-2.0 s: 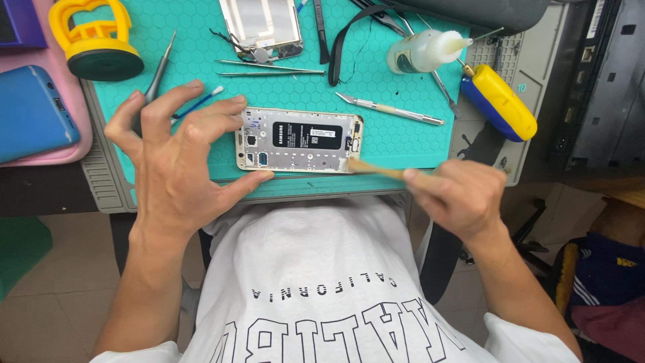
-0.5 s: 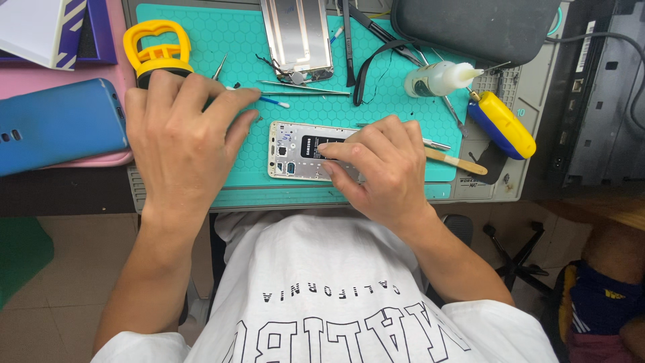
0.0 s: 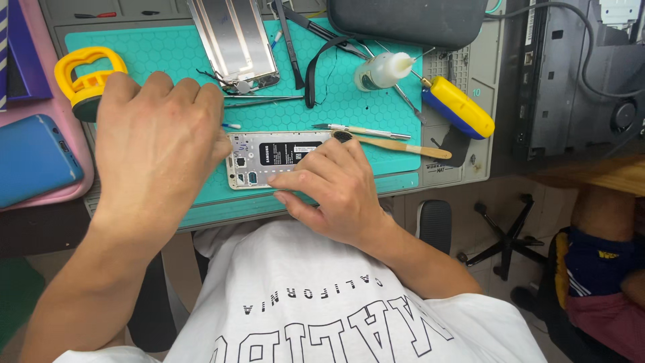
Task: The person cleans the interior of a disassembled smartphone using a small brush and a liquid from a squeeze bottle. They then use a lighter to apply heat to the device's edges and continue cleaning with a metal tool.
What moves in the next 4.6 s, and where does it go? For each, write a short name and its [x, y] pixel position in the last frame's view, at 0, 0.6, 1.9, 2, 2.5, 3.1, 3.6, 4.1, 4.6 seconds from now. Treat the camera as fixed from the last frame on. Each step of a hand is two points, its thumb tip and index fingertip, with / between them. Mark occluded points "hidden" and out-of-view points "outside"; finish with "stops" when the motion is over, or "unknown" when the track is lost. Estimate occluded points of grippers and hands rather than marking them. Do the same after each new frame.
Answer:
blue cotton swab: [224, 125] [214, 121] [336, 103] stops
blue cotton swab: [274, 42] [274, 42] [274, 42] [271, 38] [271, 39] [313, 164] [362, 170] [344, 181] [331, 187]
left hand: [190, 124]/[192, 132] [179, 97]/[180, 126] [254, 37]/[245, 32] [245, 34]/[245, 36] [257, 38]/[254, 41] [308, 162]/[296, 158] [268, 179]/[251, 134] [273, 176]/[245, 130] [273, 176]/[239, 128]
right hand: [274, 185]/[274, 182] [292, 183]/[291, 177] [341, 127]/[372, 132] [348, 123]/[373, 127] [374, 130]/[382, 135] [307, 170]/[312, 165] [370, 177]/[352, 162] [343, 175]/[350, 178] [332, 180]/[336, 183]

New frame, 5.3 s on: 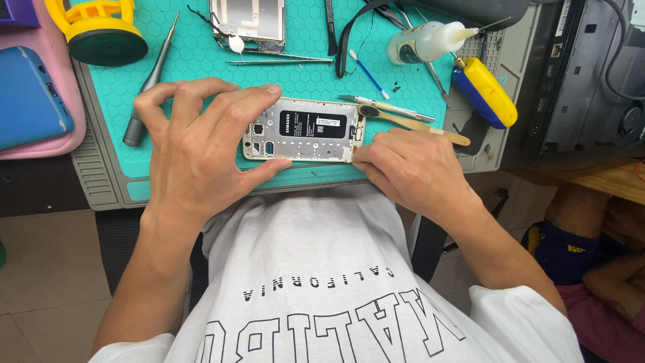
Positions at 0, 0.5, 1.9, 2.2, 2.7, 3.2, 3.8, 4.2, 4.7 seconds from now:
left hand: [300, 149]/[269, 90] [290, 153]/[267, 89] [256, 150]/[230, 84] [258, 152]/[231, 82] [262, 153]/[230, 82] stops
right hand: [359, 154]/[364, 157] [329, 152]/[335, 159] [258, 149]/[267, 155] [259, 153]/[267, 159] [265, 145]/[267, 150] [263, 141]/[266, 149] [258, 150]/[264, 155] [264, 139]/[269, 149] [258, 149]/[265, 155]

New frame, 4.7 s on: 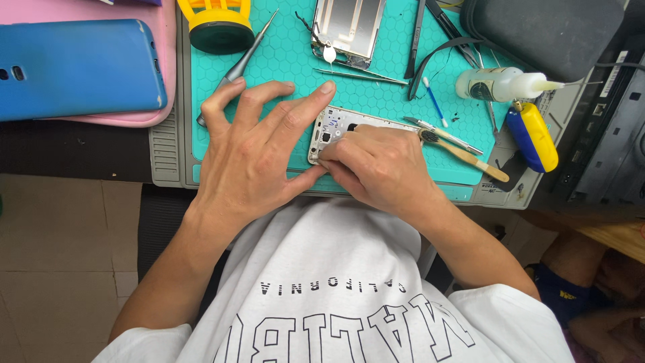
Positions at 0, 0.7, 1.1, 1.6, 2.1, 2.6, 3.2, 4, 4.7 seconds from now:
blue cotton swab: hidden hidden [338, 116] [358, 113] [364, 113] [376, 112] [423, 140] [410, 137] [364, 125]
opened Samsung phone frame: [365, 142] [365, 142] [364, 142] [364, 141] [366, 143] [367, 143] [337, 142] stops
left hand: [325, 158]/[326, 88] [324, 161]/[325, 89] [322, 164]/[322, 87] [322, 163]/[322, 107] [330, 164]/[322, 82] [333, 167]/[321, 89] [305, 166]/[279, 93] [313, 163]/[281, 95] [304, 165]/[282, 95]
right hand: [323, 152]/[329, 159] [341, 122]/[335, 129] [336, 112]/[340, 115] [349, 110]/[354, 113] [349, 104]/[355, 108] [362, 99]/[366, 105] [412, 134]/[414, 136] [399, 129]/[402, 136] [355, 117]/[363, 122]

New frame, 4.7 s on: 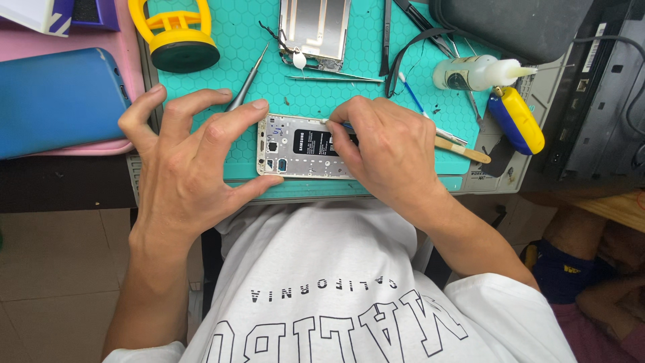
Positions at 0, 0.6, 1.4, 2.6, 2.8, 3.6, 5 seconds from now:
blue cotton swab: [345, 126] [302, 123] [391, 173] [365, 181] [367, 178] [374, 165] [373, 137]
left hand: [288, 173]/[255, 106] [287, 173]/[251, 99] [321, 167]/[299, 112] [322, 168]/[296, 113] [324, 171]/[296, 111] [322, 171]/[296, 111] [319, 174]/[293, 110]
right hand: [335, 119]/[343, 123] [284, 120]/[293, 119] [384, 168]/[387, 169] [372, 177]/[379, 182] [377, 175]/[385, 180] [382, 160]/[387, 165] [383, 133]/[388, 140]

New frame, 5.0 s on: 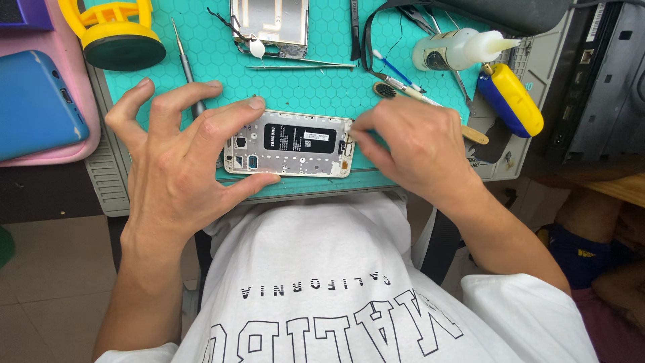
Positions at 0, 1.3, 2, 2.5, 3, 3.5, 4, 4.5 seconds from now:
blue cotton swab: [355, 126] [288, 111] [274, 145] [282, 108] [237, 69] stops
opened Samsung phone frame: [289, 143] [289, 141] [282, 141] [288, 138] [288, 138] [288, 138] [294, 134] [301, 128]
yellow and blue rotary tool: [510, 100] [510, 100] [510, 100] [510, 100] [503, 89] [502, 121] [545, 150] [527, 166]
left hand: [290, 170]/[253, 104] [292, 174]/[237, 86] [266, 183]/[241, 116] [266, 119]/[254, 117] [229, 102]/[222, 93] [284, 193]/[220, 109] [271, 162]/[224, 103] [282, 155]/[241, 94]
right hand: [361, 122]/[365, 129] [273, 105]/[283, 107] [271, 142]/[276, 147] [374, 127]/[388, 121] [479, 100]/[495, 101] [495, 139]/[530, 121] [562, 168]/[561, 148] [547, 183]/[522, 151]

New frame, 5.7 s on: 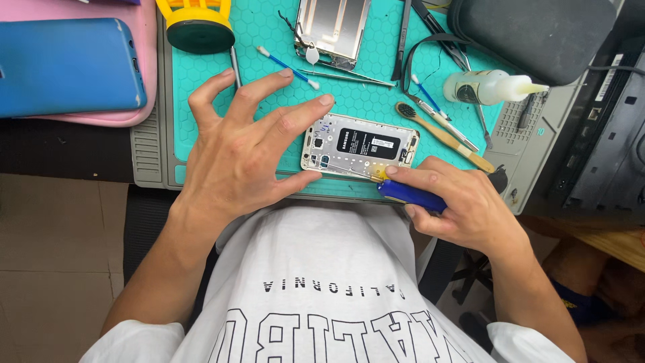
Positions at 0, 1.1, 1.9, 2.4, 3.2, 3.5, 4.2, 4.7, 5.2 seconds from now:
right hand: [414, 204]/[393, 171] [402, 199]/[386, 169] [401, 200]/[384, 172] [412, 199]/[391, 169] [412, 199]/[391, 166] [408, 196]/[387, 166] [411, 198]/[387, 165] [412, 195]/[391, 164] [406, 196]/[389, 165]

